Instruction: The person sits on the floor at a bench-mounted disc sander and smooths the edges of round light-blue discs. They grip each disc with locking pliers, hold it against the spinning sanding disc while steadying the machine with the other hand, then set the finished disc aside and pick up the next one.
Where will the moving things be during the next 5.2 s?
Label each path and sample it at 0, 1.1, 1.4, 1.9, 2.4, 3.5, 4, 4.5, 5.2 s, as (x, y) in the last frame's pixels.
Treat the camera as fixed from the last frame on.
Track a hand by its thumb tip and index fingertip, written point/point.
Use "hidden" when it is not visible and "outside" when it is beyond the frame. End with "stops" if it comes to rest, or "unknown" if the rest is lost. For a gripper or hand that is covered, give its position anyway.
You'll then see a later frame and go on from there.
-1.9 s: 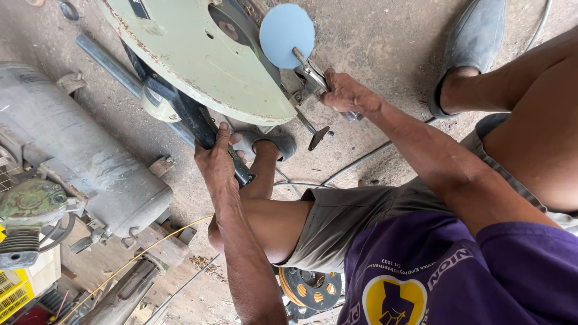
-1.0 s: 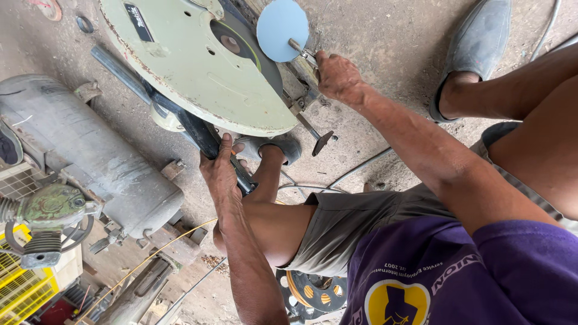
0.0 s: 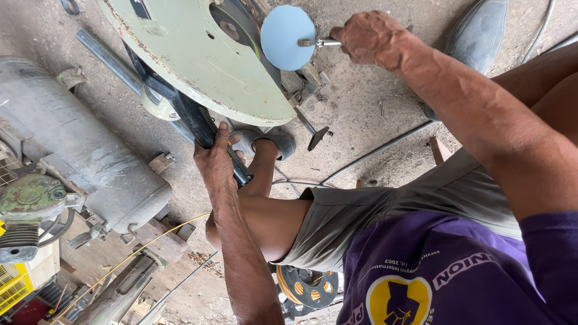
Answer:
light-blue round disc: (288, 38) (270, 15) (281, 22) (303, 34) (290, 35) (289, 34) (287, 35) (298, 39) (287, 37)
metal locking pliers: (323, 42) (289, 53) (293, 63) (304, 77) (294, 75) (315, 63) (319, 47) (335, 34) (320, 29)
right hand: (352, 51)/(341, 40) (299, 85)/(301, 45) (298, 94)/(305, 56) (290, 103)/(312, 67) (277, 112)/(302, 67) (337, 81)/(328, 64) (353, 55)/(332, 42) (367, 30)/(350, 17) (341, 34)/(330, 25)

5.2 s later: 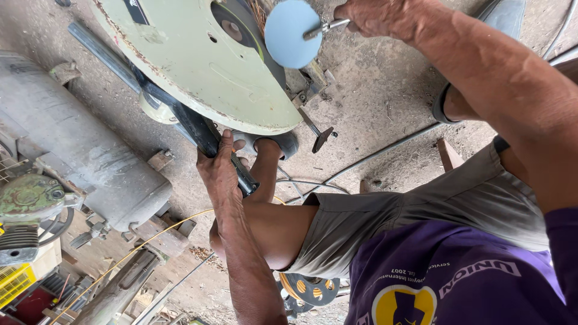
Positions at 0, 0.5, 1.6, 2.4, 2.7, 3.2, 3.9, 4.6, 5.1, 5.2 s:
light-blue round disc: (293, 34) outside (288, 23) (301, 37) (290, 6) (281, 11) (290, 24) (304, 35) (294, 28) (298, 33)
metal locking pliers: (328, 26) (343, 23) (307, 70) (342, 57) (314, 45) (305, 50) (326, 43) (348, 26) (330, 19) (334, 20)
right hand: (350, 31)/(338, 22) (348, 48)/(356, 38) (305, 89)/(308, 77) (345, 80)/(348, 76) (321, 68)/(320, 57) (314, 75)/(314, 61) (344, 65)/(338, 54) (372, 39)/(357, 24) (358, 27)/(349, 14) (363, 26)/(357, 15)

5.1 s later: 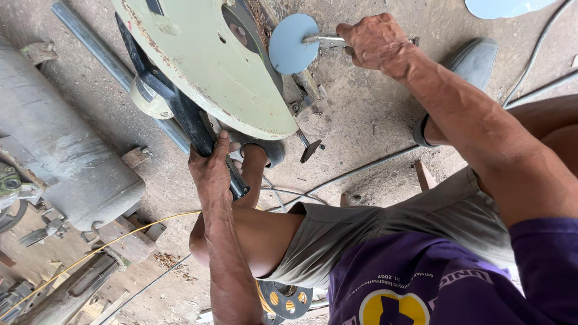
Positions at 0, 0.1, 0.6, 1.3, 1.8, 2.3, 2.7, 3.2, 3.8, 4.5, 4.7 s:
light-blue round disc: (294, 43) (297, 48) (294, 27) (269, 4) (284, 23) (296, 49) (298, 52) (282, 23) (274, 16) (284, 24) (285, 27)
metal locking pliers: (329, 40) (332, 41) (333, 20) outside (312, 10) (320, 29) (322, 33) (315, 20) (292, 53) (306, 60) (315, 55)
left hand: (225, 129)/(216, 131) (225, 130)/(215, 131) (227, 133)/(220, 136) (229, 146)/(218, 143) (229, 144)/(218, 140) (228, 143)/(217, 140) (229, 139)/(220, 139) (229, 136)/(221, 137) stops
right hand: (353, 51)/(346, 38) (358, 51)/(353, 40) (355, 24)/(345, 18) outside (330, 4)/(330, 4) (347, 19)/(337, 14) (348, 23)/(338, 20) (346, 25)/(340, 18) (306, 72)/(302, 36) (317, 87)/(311, 46) (330, 77)/(315, 46)

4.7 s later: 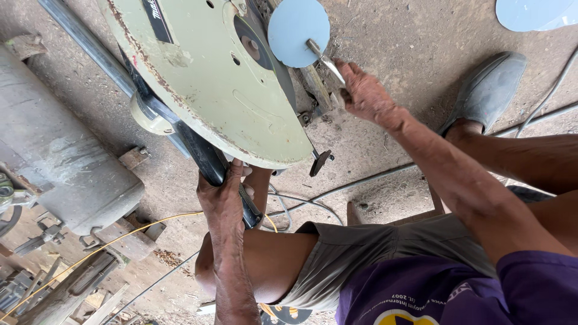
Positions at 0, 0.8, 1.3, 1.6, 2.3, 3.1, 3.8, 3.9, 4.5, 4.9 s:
light-blue round disc: (298, 32) (318, 75) (307, 17) (294, 23) (299, 40) (294, 33) (304, 31) (305, 21) (292, 29) (304, 45)
metal locking pliers: (329, 64) (358, 60) (334, 65) (312, 77) (347, 51) (337, 37) (346, 44) (342, 45) (326, 62) (349, 49)
right hand: (344, 87)/(329, 54) (391, 67)/(374, 56) (372, 100)/(357, 88) (302, 96)/(306, 71) (361, 77)/(352, 54) (368, 44)/(358, 28) (364, 62)/(369, 42) (354, 59)/(351, 46) (330, 59)/(323, 55) (371, 64)/(351, 57)

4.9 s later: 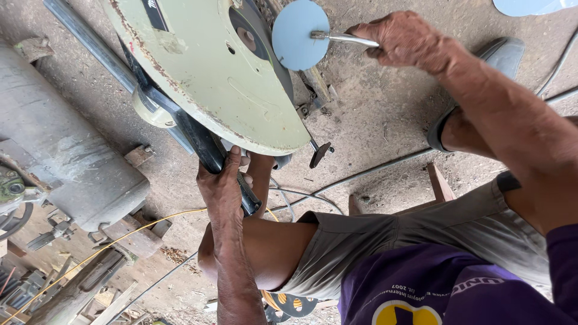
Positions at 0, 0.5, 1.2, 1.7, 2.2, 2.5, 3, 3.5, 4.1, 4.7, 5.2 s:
light-blue round disc: (301, 35) (315, 55) (285, 57) (297, 75) (296, 81) (298, 72) (294, 61) (302, 82) (281, 54) (301, 78) (327, 44)
metal locking pliers: (345, 38) (362, 36) (318, 103) (327, 105) (317, 116) (314, 107) (309, 97) (332, 110) (310, 103) (331, 106) (337, 85)
right hand: (368, 52)/(347, 46) (393, 45)/(376, 26) (317, 130)/(316, 115) (330, 125)/(332, 115) (322, 139)/(325, 126) (314, 128)/(322, 119) (307, 120)/(315, 109) (332, 122)/(332, 120) (309, 129)/(312, 110) (342, 134)/(345, 119) (338, 108)/(333, 100)

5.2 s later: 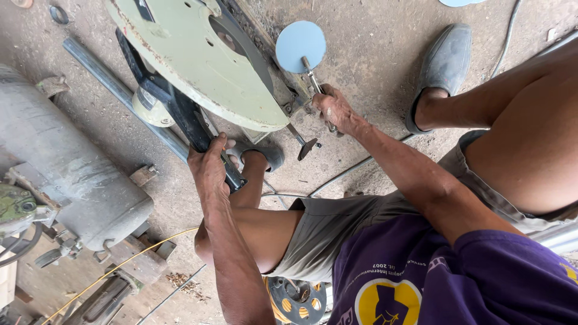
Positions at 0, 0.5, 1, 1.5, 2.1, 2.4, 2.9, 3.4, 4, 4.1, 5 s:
light-blue round disc: (301, 47) (279, 57) (277, 85) (252, 53) (279, 76) (292, 56) (276, 72) (290, 41) (304, 45) (303, 55) (287, 64)
metal locking pliers: (314, 82) (300, 87) (313, 105) (290, 87) (315, 94) (324, 86) (312, 92) (305, 81) (298, 87) (296, 97) (285, 102)
left hand: (223, 134)/(214, 130) (223, 136)/(213, 134) (222, 138)/(213, 136) (223, 137)/(216, 135) (224, 134)/(217, 132) (225, 132)/(217, 131) (226, 131)/(219, 129) (225, 133)/(219, 133) (224, 138)/(217, 138) stops
right hand: (318, 102)/(313, 96) (299, 105)/(304, 98) (319, 124)/(318, 116) (300, 113)/(299, 106) (330, 114)/(329, 106) (328, 110)/(330, 96) (321, 113)/(316, 100) (299, 100)/(303, 87) (286, 112)/(297, 104) (281, 121)/(296, 108) (270, 130)/(290, 119)

